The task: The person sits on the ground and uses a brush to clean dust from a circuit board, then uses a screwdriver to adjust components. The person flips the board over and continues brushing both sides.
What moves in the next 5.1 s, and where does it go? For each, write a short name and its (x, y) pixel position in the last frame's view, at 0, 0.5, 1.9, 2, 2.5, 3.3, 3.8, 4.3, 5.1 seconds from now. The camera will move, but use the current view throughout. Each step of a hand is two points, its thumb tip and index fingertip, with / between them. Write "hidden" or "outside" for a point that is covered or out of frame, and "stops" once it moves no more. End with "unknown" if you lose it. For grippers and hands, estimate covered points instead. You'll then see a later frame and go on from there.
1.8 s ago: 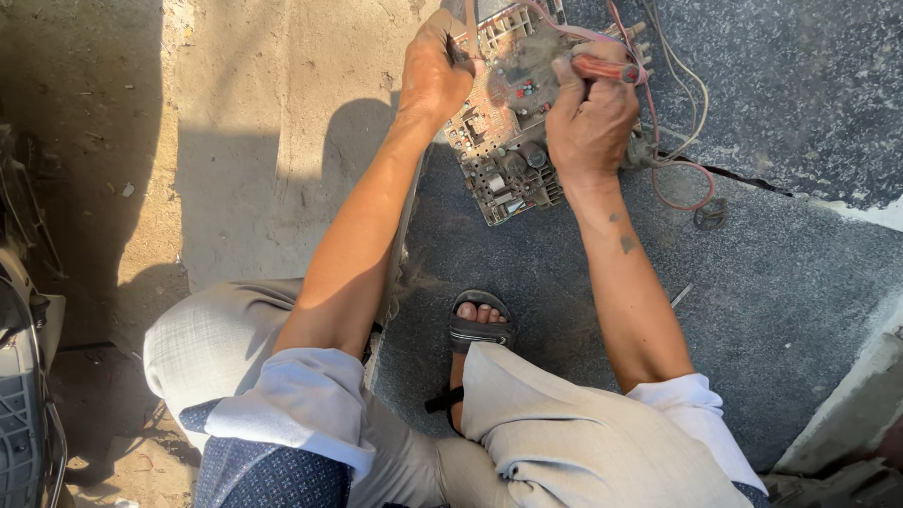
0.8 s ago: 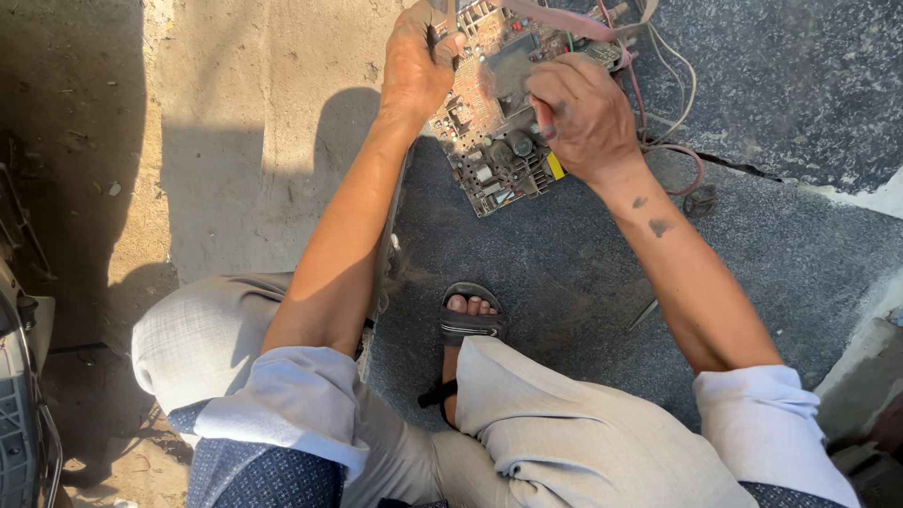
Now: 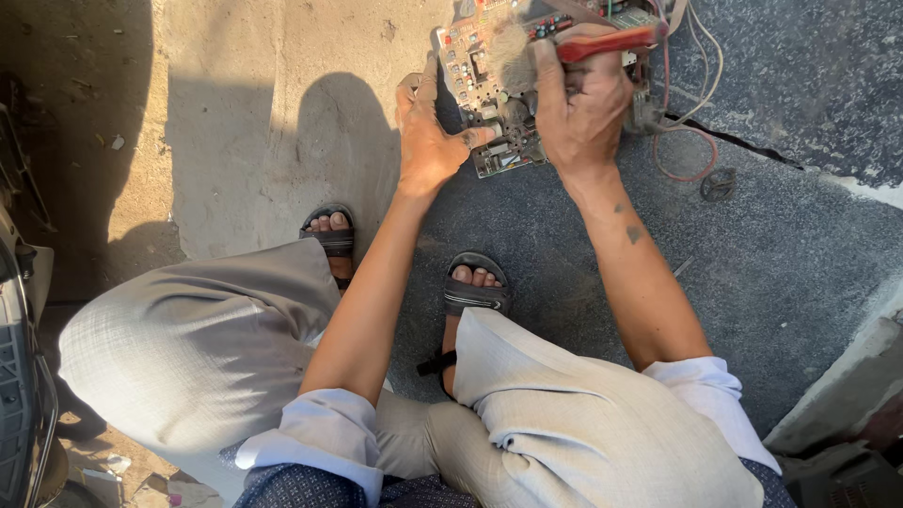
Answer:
red-handled brush: (576, 51) (508, 60) (467, 97) (479, 90) (475, 64) (541, 96) (561, 75) (569, 101) (488, 130)
left hand: (498, 132)/(434, 51) (499, 162)/(441, 54) (477, 114)/(438, 25) (480, 108)/(441, 25) (487, 153)/(442, 44) (497, 169)/(445, 53) (500, 168)/(439, 40) (500, 164)/(440, 51) (490, 168)/(416, 118)
right hand: (544, 51)/(553, 48) (516, 74)/(504, 73) (471, 101)/(479, 68) (471, 93)/(483, 72) (486, 69)/(476, 54) (549, 100)/(537, 98) (539, 78)/(545, 79) (548, 87)/(562, 92) (478, 126)/(489, 124)

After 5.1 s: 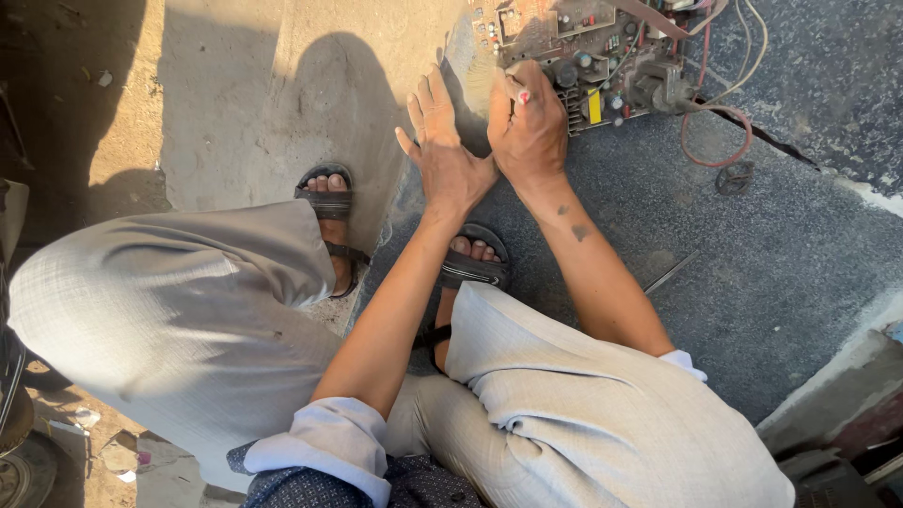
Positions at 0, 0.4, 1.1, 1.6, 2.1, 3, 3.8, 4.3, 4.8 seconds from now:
red-handled brush: (508, 92) (513, 92) (505, 104) (491, 106) (521, 66) (553, 89) (532, 139) (549, 125) (571, 112)
left hand: (503, 137)/(431, 74) (510, 165)/(457, 83) (495, 139)/(418, 55) (489, 102)/(404, 38) (498, 137)/(420, 51) (489, 152)/(494, 66) (499, 105)/(495, 83) (495, 104)/(495, 70) (492, 87)/(493, 65)
right hand: (497, 87)/(509, 85) (509, 85)/(518, 93) (509, 88)/(516, 98) (486, 95)/(492, 112) (500, 76)/(515, 87) (530, 91)/(543, 93) (525, 132)/(536, 124) (537, 106)/(550, 121) (553, 92)/(560, 100)

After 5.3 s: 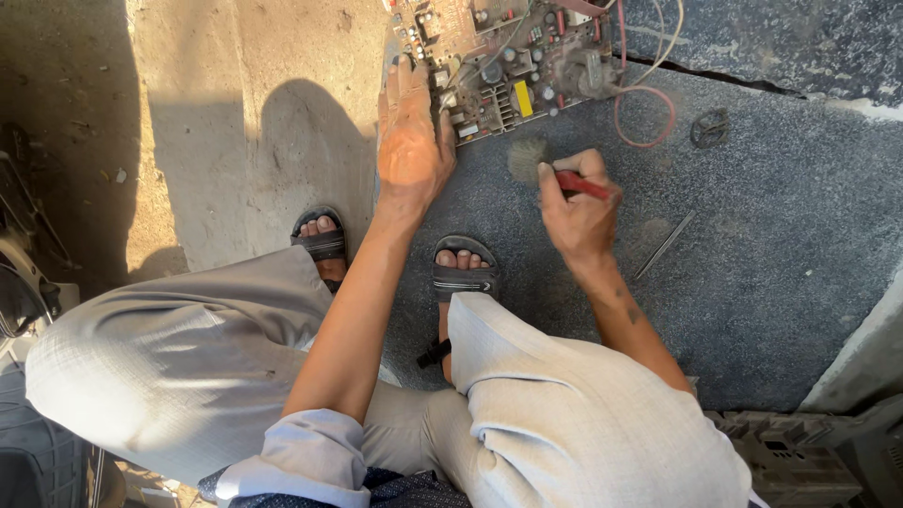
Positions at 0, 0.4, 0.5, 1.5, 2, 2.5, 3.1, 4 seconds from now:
dusty circuit board with wires: (501, 40) (507, 47) (506, 47) (506, 49) (510, 46) (510, 52) (510, 54) (515, 59)
red-handled brush: (562, 178) (554, 156) (560, 160) (562, 167) (499, 188) (515, 179) (505, 165) (489, 152)
left hand: (442, 109)/(417, 55) (474, 141)/(477, 56) (468, 138)/(472, 55) (446, 124)/(479, 57) (445, 132)/(483, 62) (446, 126)/(485, 60) (440, 117)/(482, 47) (436, 121)/(474, 60)
right hand: (544, 160)/(556, 166) (536, 129)/(551, 140) (533, 138)/(551, 148) (536, 148)/(542, 161) (488, 163)/(499, 171) (493, 168)/(504, 177) (476, 151)/(491, 164) (470, 137)/(486, 148)

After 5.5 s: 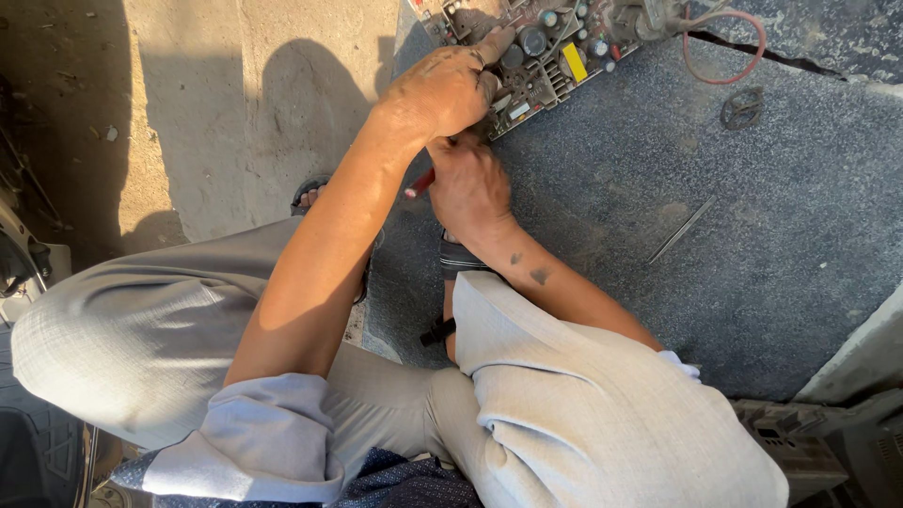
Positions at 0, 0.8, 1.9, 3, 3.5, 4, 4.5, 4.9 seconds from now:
dusty circuit board with wires: (529, 21) (571, 37) (570, 32) (560, 45) (565, 40) (570, 33) (568, 45) (569, 46)
red-handled brush: (429, 175) (657, 175) (674, 185) (561, 164) (579, 161) (553, 95) (542, 113) (573, 115)
left hand: (489, 75)/(508, 22) (552, 147)/(594, 71) (540, 148)/(586, 89) (477, 94)/(469, 92) (482, 82)/(472, 95) (502, 115)/(454, 10) (502, 134)/(454, 25) (500, 134)/(455, 25)
right hand: (448, 166)/(439, 140) (640, 142)/(650, 160) (649, 158)/(654, 174) (544, 137)/(547, 154) (568, 135)/(576, 154) (546, 108)/(563, 98) (548, 106)/(542, 104) (571, 103)/(566, 105)

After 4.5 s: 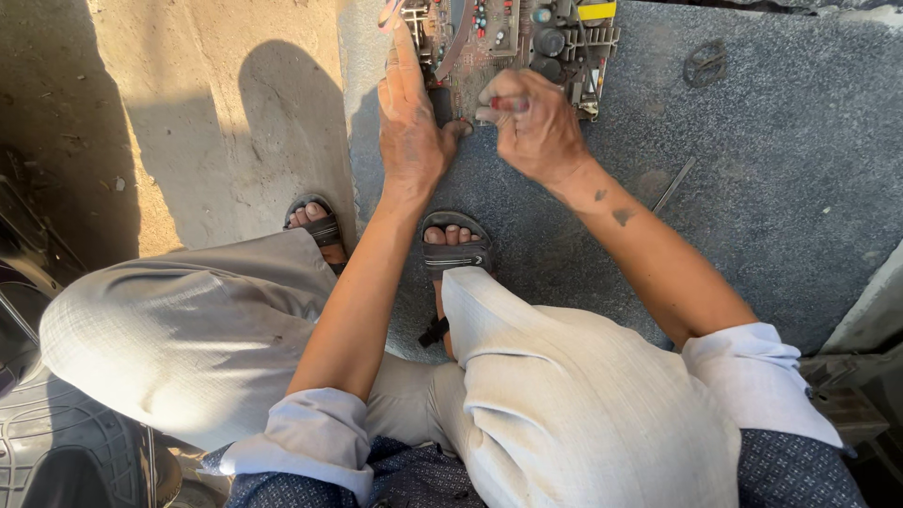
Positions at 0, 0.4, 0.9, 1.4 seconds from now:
red-handled brush: (497, 103) (522, 102) (488, 96) (475, 153)
left hand: (465, 129)/(392, 33) (463, 130)/(392, 33) (460, 125)/(390, 31) (425, 118)/(394, 32)
right hand: (502, 95)/(493, 95) (517, 90)/(514, 93) (502, 96)/(492, 93) (468, 144)/(477, 137)

